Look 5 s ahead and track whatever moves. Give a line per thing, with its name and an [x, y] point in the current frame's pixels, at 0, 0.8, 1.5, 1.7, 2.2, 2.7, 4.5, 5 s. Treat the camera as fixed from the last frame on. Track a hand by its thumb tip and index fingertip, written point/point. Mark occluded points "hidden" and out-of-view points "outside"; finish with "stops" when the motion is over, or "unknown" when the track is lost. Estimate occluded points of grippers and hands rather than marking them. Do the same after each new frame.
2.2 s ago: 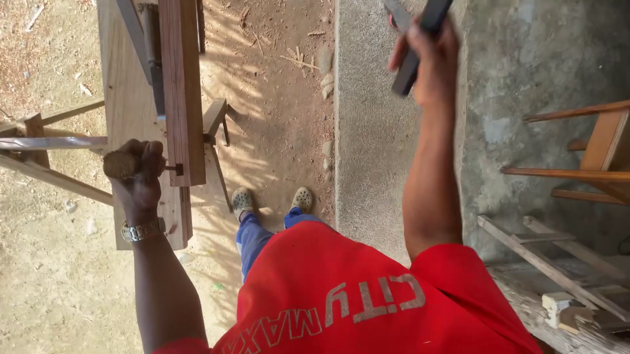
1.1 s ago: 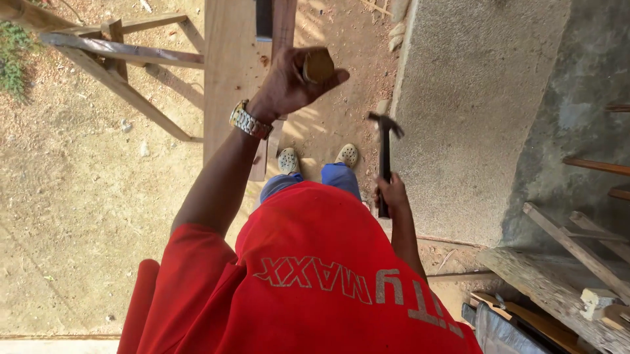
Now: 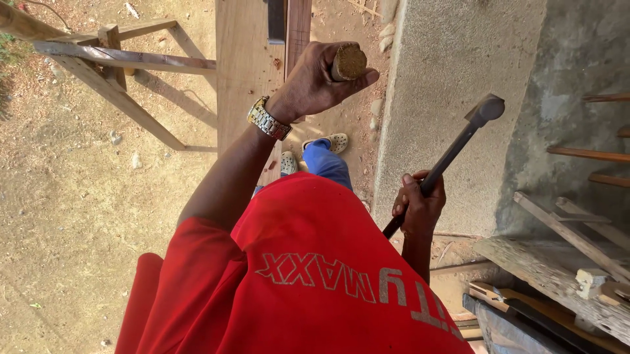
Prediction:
black claw hammer: [453, 152] [471, 133] [425, 102] [502, 134] [479, 113] [407, 113] [341, 198] [350, 198]
narrow chisel with wooden handle: [340, 69] [337, 67] [333, 79] [330, 77] [318, 81] [316, 82] [313, 103] [313, 103]
left hand: [375, 82]/[359, 78] [371, 79]/[358, 76] [365, 93]/[361, 77] [363, 91]/[352, 80] [351, 101]/[342, 79] [341, 99]/[323, 65] unknown
right hand: [407, 177]/[415, 177] [418, 168]/[430, 163] [405, 159]/[432, 145] [425, 155]/[453, 141] [420, 154]/[445, 146] [404, 158]/[422, 140] [337, 210]/[347, 211] [342, 201]/[351, 216]

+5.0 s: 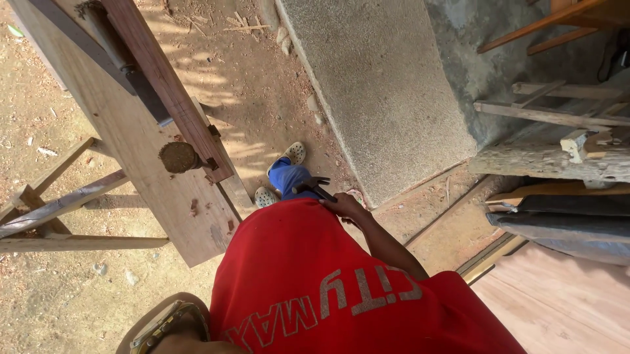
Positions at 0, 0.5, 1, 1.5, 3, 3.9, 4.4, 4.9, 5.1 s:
black claw hammer: [325, 195] [330, 196] [334, 181] [334, 182] [341, 176] [335, 177] [336, 183] [330, 161] [332, 153]
narrow chisel with wooden handle: [188, 159] [188, 159] [188, 159] [182, 159] [190, 148] [195, 127] [183, 121] [197, 115] [197, 116]
right hand: [319, 202]/[335, 209] [322, 200]/[339, 208] [330, 187]/[344, 194] [330, 187]/[342, 195] [337, 185]/[350, 185] [332, 185]/[346, 188] [330, 187]/[341, 189] [321, 172]/[332, 170] [319, 162]/[330, 162]

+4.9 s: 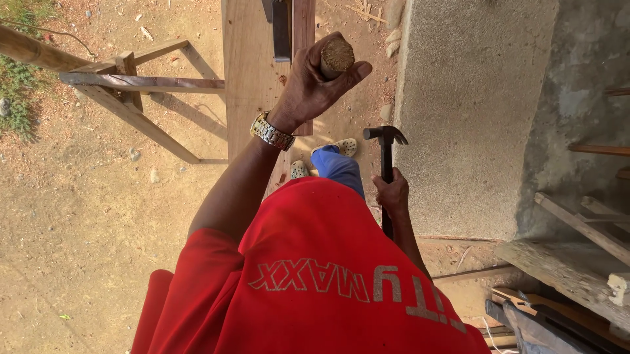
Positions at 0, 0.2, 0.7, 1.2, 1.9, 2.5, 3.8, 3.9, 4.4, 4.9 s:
black claw hammer: [387, 172] [397, 166] [406, 160] [413, 158] [496, 119] [561, 107] [381, 120] [389, 124] [424, 151] [414, 155]
narrow chisel with wooden handle: [331, 66] [332, 67] [333, 67] [336, 69] [350, 82] [337, 86] [322, 91] [316, 58] [321, 177] [316, 83]
left hand: [366, 75]/[353, 63] [368, 74]/[357, 69] [367, 73]/[352, 70] [369, 76]/[355, 72] [377, 94]/[367, 64] [364, 98]/[358, 69] [343, 106]/[330, 59] [342, 74]/[329, 45] [341, 202]/[341, 191] [348, 81]/[343, 75]
right hand: [373, 177]/[383, 181] [381, 168]/[391, 173] [387, 164]/[397, 168] [395, 160]/[405, 166] [452, 112]/[471, 97] [464, 98]/[478, 91] [385, 139]/[394, 121] [386, 145]/[396, 128] [403, 157]/[413, 150] [394, 159]/[404, 151]

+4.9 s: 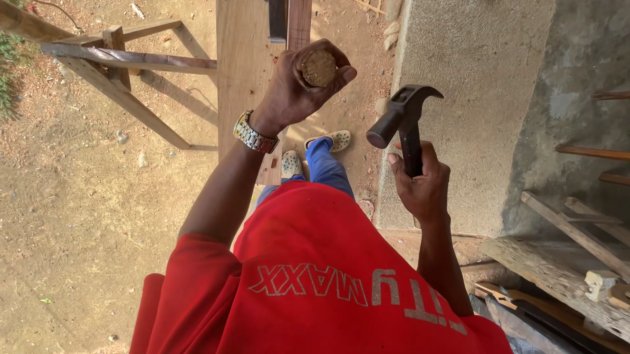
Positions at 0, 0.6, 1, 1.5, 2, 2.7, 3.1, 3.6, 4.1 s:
black claw hammer: [411, 152] [413, 153] [412, 152] [415, 144] [415, 133] [363, 114] [367, 112] [412, 122] [420, 127]
narrow chisel with wooden handle: [315, 76] [324, 66] [329, 70] [330, 72] [331, 79] [305, 80] [306, 83] [343, 70] [327, 67]
left hand: [349, 76]/[343, 69] [358, 84]/[334, 74] [364, 85]/[343, 80] [366, 83]/[342, 81] [363, 89]/[346, 87] [346, 95]/[330, 88] [345, 97]/[334, 82] [376, 85]/[365, 62] [359, 75]/[336, 71]
right hand: [391, 156]/[402, 149] [392, 159]/[403, 150] [391, 159]/[401, 150] [390, 154]/[406, 146] [388, 140]/[413, 139] [378, 130]/[390, 116] [377, 131]/[388, 111] [391, 132]/[409, 125] [400, 134]/[418, 131]

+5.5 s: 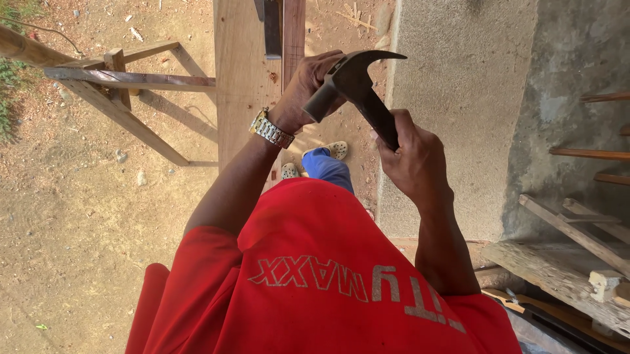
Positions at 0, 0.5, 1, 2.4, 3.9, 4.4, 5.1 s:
black claw hammer: [377, 116] [378, 85] [430, 51] [399, 96] [381, 42] outside [390, 8]
narrow chisel with wooden handle: [328, 79] [324, 60] [324, 51] [275, 49] [284, 81] [282, 56] [284, 54]
left hand: [359, 102]/[350, 72] [353, 70]/[347, 49] [356, 54]/[343, 50] outside/[277, 21] [312, 73]/[300, 69] [314, 51]/[304, 61] [313, 50]/[300, 62]
right hand: [380, 136]/[393, 122] [390, 113]/[400, 95] [416, 61]/[427, 30] [386, 116]/[399, 87] [365, 70]/[381, 13] [390, 14]/outside [372, 33]/outside

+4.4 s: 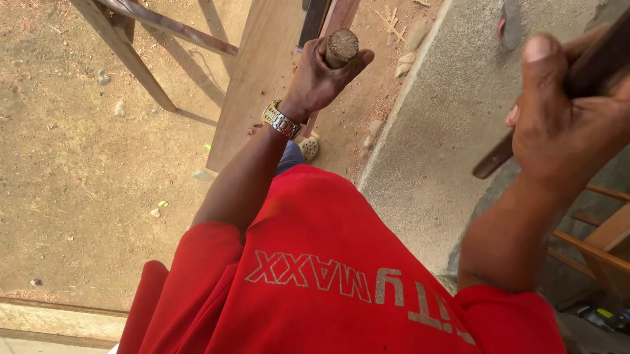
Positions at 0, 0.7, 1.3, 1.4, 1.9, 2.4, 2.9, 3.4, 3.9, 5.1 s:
black claw hammer: [591, 69] [467, 53] [386, 133] [386, 164] [311, 284] [332, 195] [356, 205] [362, 205] [378, 176] [465, 158]
narrow chisel with wooden handle: [337, 56] [337, 53] [316, 73] [306, 77] [237, 104] [218, 34] [357, 41] [357, 41] [346, 71] [378, 36]
left hand: [371, 63]/[355, 67] [368, 60]/[349, 66] [340, 58]/[325, 71] [333, 61]/[319, 77] [247, 59]/[227, 71] outside [383, 39]/[372, 45] [393, 40]/[370, 55] [382, 77]/[372, 80] [408, 30]/[380, 52]
right hand: [475, 66]/[544, 12] [439, 70]/[477, 29] [378, 155]/[393, 142] [374, 178]/[386, 172] [304, 292]/[300, 290] [325, 215]/[329, 208] [346, 220]/[352, 224] [351, 211]/[357, 213] [369, 186]/[381, 183] [437, 165]/[462, 149]

